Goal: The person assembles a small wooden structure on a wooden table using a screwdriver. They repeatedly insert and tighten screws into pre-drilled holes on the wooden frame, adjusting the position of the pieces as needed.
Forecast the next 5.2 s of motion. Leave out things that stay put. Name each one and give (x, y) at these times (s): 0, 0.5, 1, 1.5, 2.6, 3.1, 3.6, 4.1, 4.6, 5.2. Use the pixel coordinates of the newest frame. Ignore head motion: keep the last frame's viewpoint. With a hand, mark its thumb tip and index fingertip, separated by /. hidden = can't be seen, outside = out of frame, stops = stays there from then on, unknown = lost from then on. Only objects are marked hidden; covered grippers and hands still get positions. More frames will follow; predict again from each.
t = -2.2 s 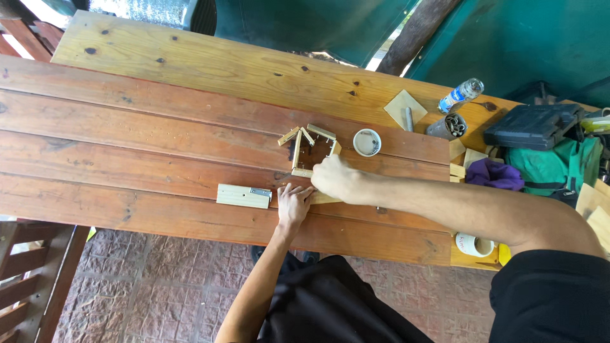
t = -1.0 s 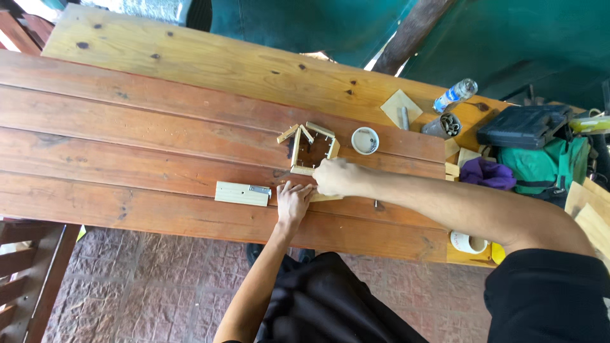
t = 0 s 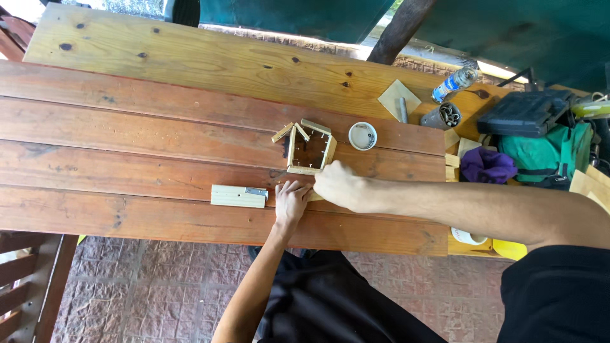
screwdriver with green and black handle: hidden (320, 188) hidden hidden hidden hidden hidden hidden (319, 188) (332, 186)
right hand: (327, 186)/(332, 188) (330, 186)/(336, 191) (331, 187)/(336, 187) (329, 182)/(333, 183) (322, 187)/(325, 186) (320, 180)/(324, 181) (326, 183)/(327, 184) (330, 181)/(331, 180) (337, 178)/(337, 178) (327, 179)/(329, 178)

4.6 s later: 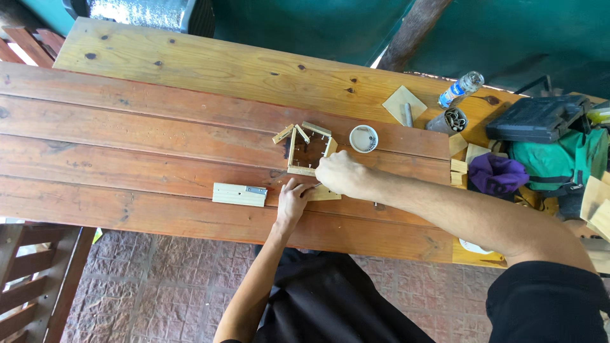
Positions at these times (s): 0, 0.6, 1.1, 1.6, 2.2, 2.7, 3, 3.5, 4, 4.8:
screwdriver with green and black handle: (315, 187) (327, 183) (339, 180) (350, 212) (349, 215) (352, 206) (354, 213) (344, 228) (336, 209) (318, 207)
right hand: (334, 178)/(334, 178) (325, 178)/(327, 178) (351, 178)/(359, 181) (365, 220)/(360, 215) (361, 223)/(355, 220) (353, 225)/(350, 211) (345, 222)/(345, 212) (362, 224)/(341, 216) (336, 224)/(332, 225) (325, 221)/(323, 231)

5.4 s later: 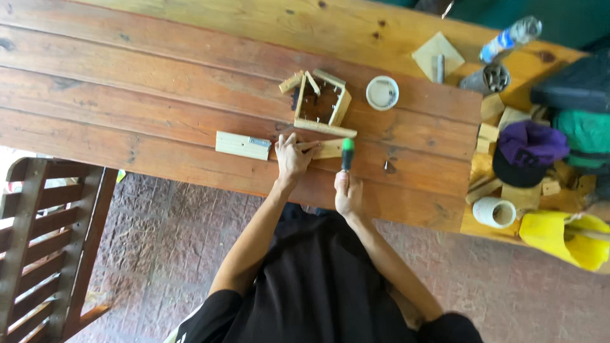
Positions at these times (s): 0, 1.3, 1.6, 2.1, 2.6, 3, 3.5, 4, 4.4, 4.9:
screwdriver with green and black handle: (346, 160) (339, 154) (343, 164) (324, 154) (328, 156) (321, 159) (319, 155) (330, 148) (354, 131) (338, 134)
right hand: (344, 172)/(337, 189) (339, 169)/(335, 188) (338, 176)/(332, 193) (329, 167)/(332, 186) (335, 169)/(333, 195) (327, 173)/(330, 198) (327, 169)/(330, 192) (335, 163)/(333, 190) (346, 130)/(345, 126) (350, 121)/(346, 124)

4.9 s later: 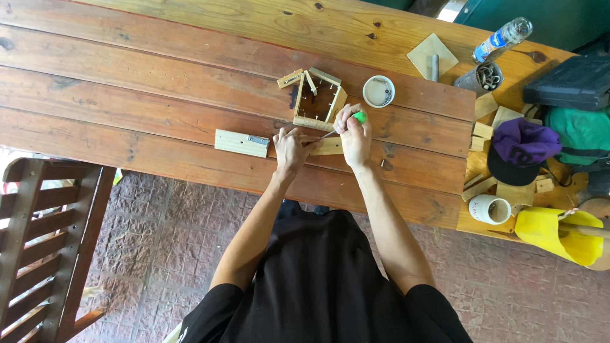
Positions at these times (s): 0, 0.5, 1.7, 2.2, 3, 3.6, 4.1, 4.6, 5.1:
screwdriver with green and black handle: (337, 130) (333, 130) (325, 130) hidden hidden hidden hidden hidden hidden
right hand: (350, 116)/(345, 119) (338, 131)/(334, 118) (341, 133)/(345, 131) (337, 133)/(337, 130) (337, 128)/(338, 130) (336, 133)/(338, 135) (336, 131)/(339, 133) (338, 128)/(342, 127) (330, 132)/(334, 130)

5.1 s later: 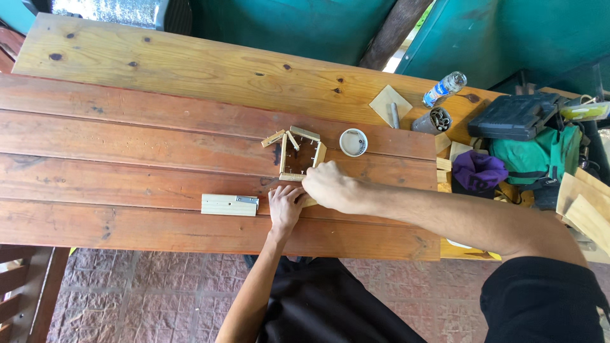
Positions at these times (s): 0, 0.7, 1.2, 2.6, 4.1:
screwdriver with green and black handle: hidden hidden (303, 192) (323, 188) (317, 236)
right hand: (316, 190)/(319, 187) (310, 199)/(309, 204) (310, 193)/(316, 177) (350, 189)/(353, 191) (319, 217)/(332, 199)

